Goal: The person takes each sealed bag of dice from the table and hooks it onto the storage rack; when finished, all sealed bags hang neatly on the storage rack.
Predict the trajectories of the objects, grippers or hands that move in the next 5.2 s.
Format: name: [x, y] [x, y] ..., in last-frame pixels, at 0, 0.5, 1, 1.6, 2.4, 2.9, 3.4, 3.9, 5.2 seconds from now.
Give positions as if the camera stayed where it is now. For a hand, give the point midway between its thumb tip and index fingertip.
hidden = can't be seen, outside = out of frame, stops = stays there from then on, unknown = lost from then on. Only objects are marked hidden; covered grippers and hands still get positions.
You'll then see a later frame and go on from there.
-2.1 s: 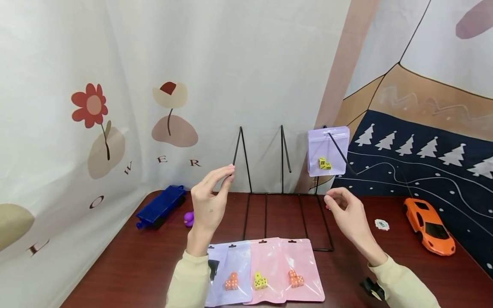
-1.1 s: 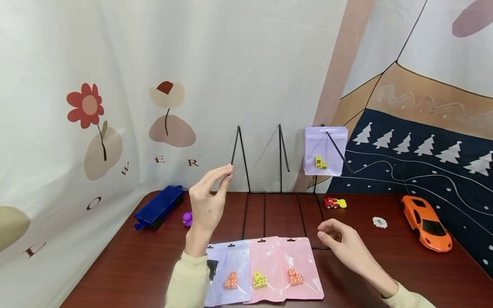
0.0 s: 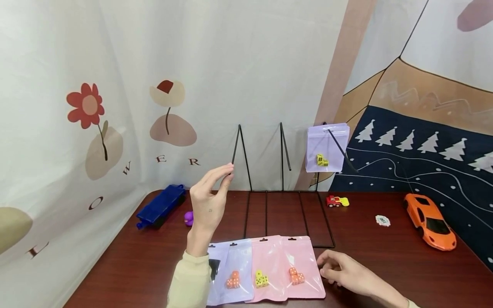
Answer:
pink bag of orange dice: [301, 267] [301, 267] [307, 259] [310, 260] [314, 246] [311, 236] [306, 225] [308, 219] [294, 203]
right hand: [312, 270] [312, 276] [314, 262] [317, 265] [324, 253] [321, 245] [318, 237] [320, 231] [307, 217]

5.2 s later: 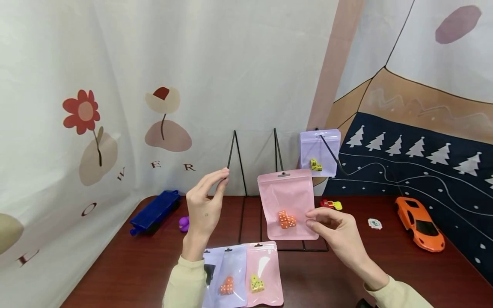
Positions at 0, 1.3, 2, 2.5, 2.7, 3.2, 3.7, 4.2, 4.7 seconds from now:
pink bag of orange dice: [288, 205] [283, 197] [284, 188] [283, 184] [283, 182] [280, 176] [282, 171] [281, 165] [278, 161]
right hand: [300, 219] [295, 211] [293, 201] [291, 195] [290, 193] [288, 188] [289, 181] [287, 175] [285, 171]

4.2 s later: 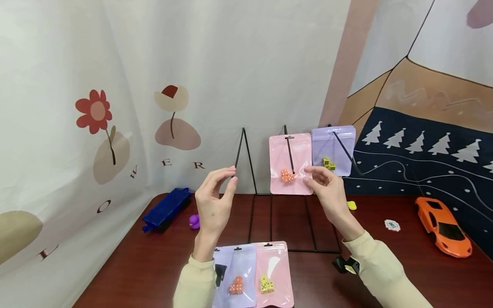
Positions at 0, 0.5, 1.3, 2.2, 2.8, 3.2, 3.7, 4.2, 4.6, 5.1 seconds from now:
pink bag of orange dice: [290, 164] [288, 160] [287, 154] stops
right hand: [298, 174] [295, 170] [294, 164] [297, 163] [288, 174] [278, 201] [282, 242] [284, 265] [285, 278] [281, 283]

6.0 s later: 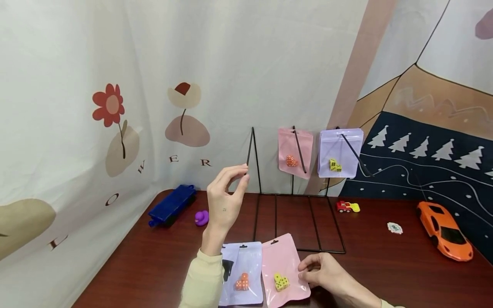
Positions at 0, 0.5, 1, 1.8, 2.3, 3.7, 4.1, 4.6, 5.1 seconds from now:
pink bag of yellow dice: [284, 270] [287, 272] [290, 266] [297, 236] [307, 220] [308, 209] [307, 206] [304, 203] [303, 197]
right hand: [292, 278] [295, 280] [297, 274] [306, 244] [316, 230] [320, 220] [317, 217] [315, 214] [312, 208]

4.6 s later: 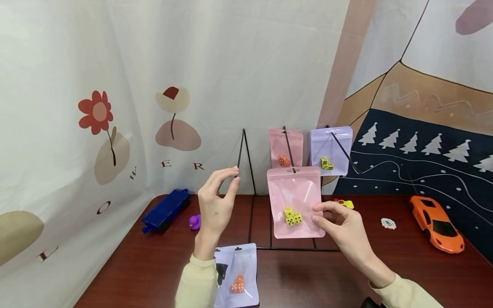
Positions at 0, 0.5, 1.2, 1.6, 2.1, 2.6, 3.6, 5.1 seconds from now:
pink bag of yellow dice: [296, 203] [294, 197] [293, 189] [293, 184] [293, 183] [291, 178] [290, 170] [287, 159]
right hand: [307, 213] [304, 208] [302, 199] [302, 195] [302, 193] [300, 188] [298, 179] [293, 168]

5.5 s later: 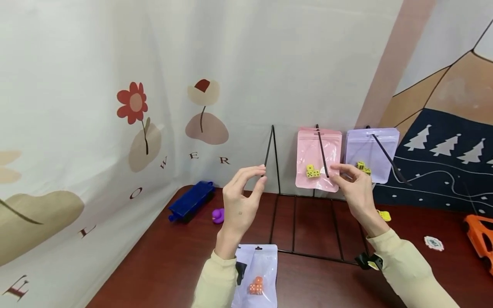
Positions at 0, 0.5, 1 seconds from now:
right hand: [323, 171] [326, 169] [355, 165]

